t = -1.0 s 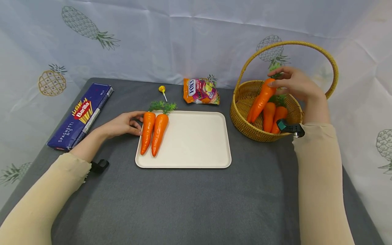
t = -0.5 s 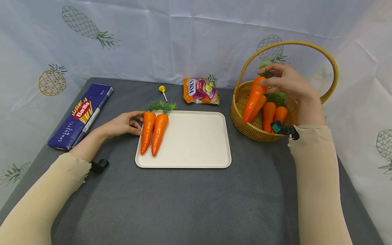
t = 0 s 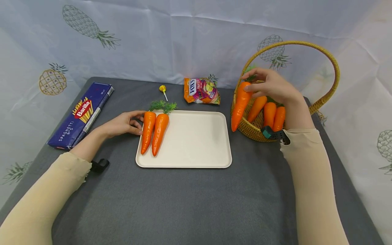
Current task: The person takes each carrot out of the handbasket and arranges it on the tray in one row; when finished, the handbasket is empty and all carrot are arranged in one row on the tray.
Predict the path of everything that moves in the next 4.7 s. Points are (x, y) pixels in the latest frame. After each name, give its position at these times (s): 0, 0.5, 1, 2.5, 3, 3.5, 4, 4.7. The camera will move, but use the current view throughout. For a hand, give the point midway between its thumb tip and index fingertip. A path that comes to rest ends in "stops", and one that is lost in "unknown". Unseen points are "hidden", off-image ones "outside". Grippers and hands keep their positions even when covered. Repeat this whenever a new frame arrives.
orange carrot with green top: (241, 104) (224, 112) (214, 117) (178, 133) (174, 133) stops
right hand: (244, 82) (226, 91) (215, 96) (174, 114) (171, 114) stops

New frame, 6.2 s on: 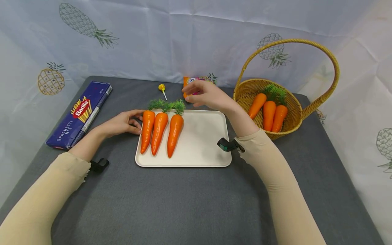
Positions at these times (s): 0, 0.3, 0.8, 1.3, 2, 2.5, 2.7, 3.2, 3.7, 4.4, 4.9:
right hand: (183, 95) (192, 85) (215, 70) (236, 69) (257, 76) (264, 83) (263, 85) (262, 88) (259, 93) stops

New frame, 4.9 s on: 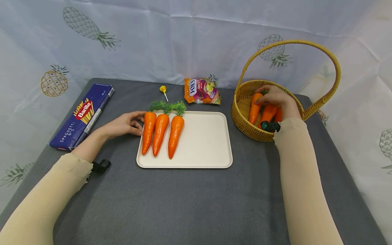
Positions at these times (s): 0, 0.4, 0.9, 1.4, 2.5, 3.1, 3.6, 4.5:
light orange carrot with green top: (255, 108) (252, 109) (251, 109) (252, 108) (254, 95) (239, 106) (226, 113) (206, 124)
right hand: (257, 96) (256, 95) (251, 97) (251, 98) (254, 81) (237, 90) (224, 97) (202, 110)

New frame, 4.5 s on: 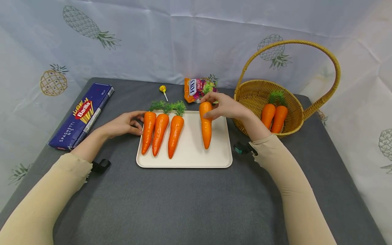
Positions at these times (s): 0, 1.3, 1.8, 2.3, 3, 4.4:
light orange carrot with green top: (206, 124) (190, 134) stops
right hand: (202, 110) (185, 121) (184, 122) (182, 122) (184, 122) (230, 83)

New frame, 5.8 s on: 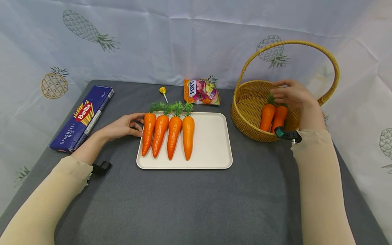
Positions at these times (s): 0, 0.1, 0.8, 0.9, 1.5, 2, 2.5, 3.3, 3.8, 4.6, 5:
orange carrot with green top: (267, 118) (267, 118) (267, 118) (267, 118) (267, 118) (267, 118) (265, 118) (266, 116) (266, 110) (265, 102) (257, 104)
right hand: (272, 86) (272, 86) (274, 92) (274, 93) (269, 98) (265, 103) (264, 106) (264, 106) (265, 96) (264, 86) (255, 87)

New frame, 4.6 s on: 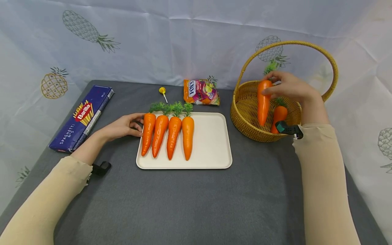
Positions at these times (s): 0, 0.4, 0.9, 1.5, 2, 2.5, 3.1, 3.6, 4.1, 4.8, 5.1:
orange carrot with green top: (264, 102) (256, 104) (246, 111) (228, 122) (217, 128) (209, 132) (203, 134) (201, 137) stops
right hand: (263, 86) (255, 87) (242, 93) (223, 106) (212, 112) (204, 118) (198, 120) (196, 123) (196, 123) stops

